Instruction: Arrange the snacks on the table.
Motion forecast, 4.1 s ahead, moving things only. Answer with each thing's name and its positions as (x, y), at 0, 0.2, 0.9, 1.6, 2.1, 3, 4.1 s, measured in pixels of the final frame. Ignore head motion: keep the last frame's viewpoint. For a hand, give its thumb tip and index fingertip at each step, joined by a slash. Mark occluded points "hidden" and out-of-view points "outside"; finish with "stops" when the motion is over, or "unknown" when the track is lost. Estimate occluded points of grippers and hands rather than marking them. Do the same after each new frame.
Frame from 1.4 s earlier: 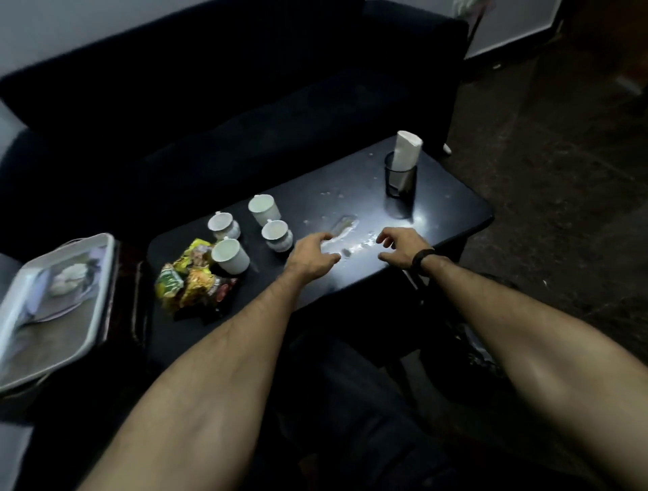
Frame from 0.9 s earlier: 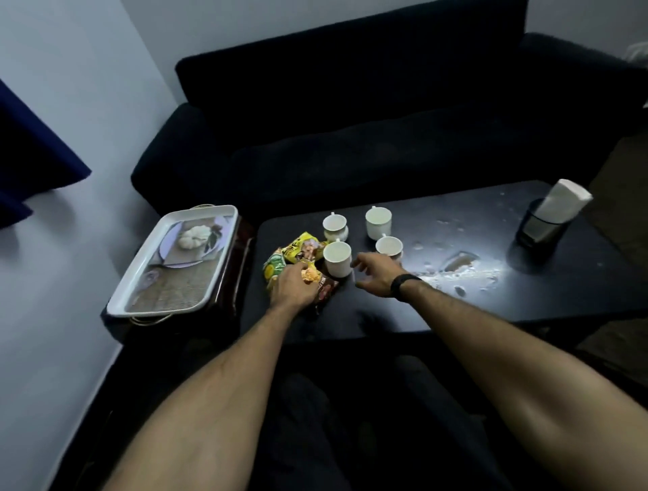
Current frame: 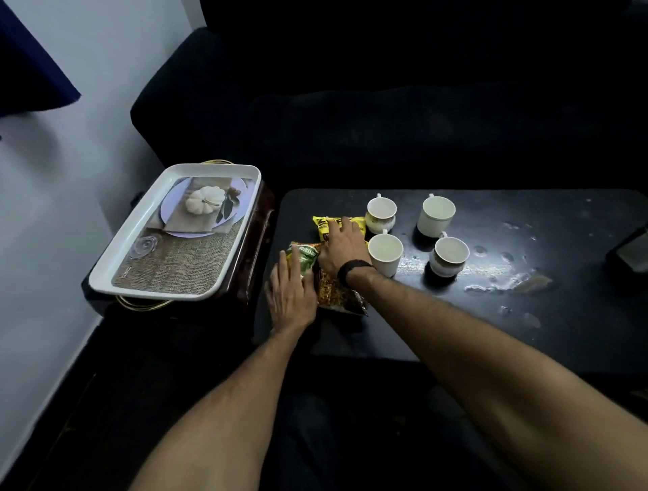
yellow soya chunks packet: (339, 231) (337, 231) (331, 221) (331, 221) (331, 221) (331, 210) (332, 211)
green snack packet: (302, 263) (299, 261) (292, 257) (287, 259) (289, 259) (291, 257) (297, 261)
orange and dark red snack packet: (340, 292) (340, 292) (343, 281) (331, 268) (334, 265) (332, 263) (342, 260)
right hand: (326, 247)/(332, 230) (316, 249)/(325, 230) (320, 265)/(329, 250) (315, 274)/(331, 248) (311, 278)/(327, 252) (313, 236)/(321, 214) (319, 262)/(336, 239)

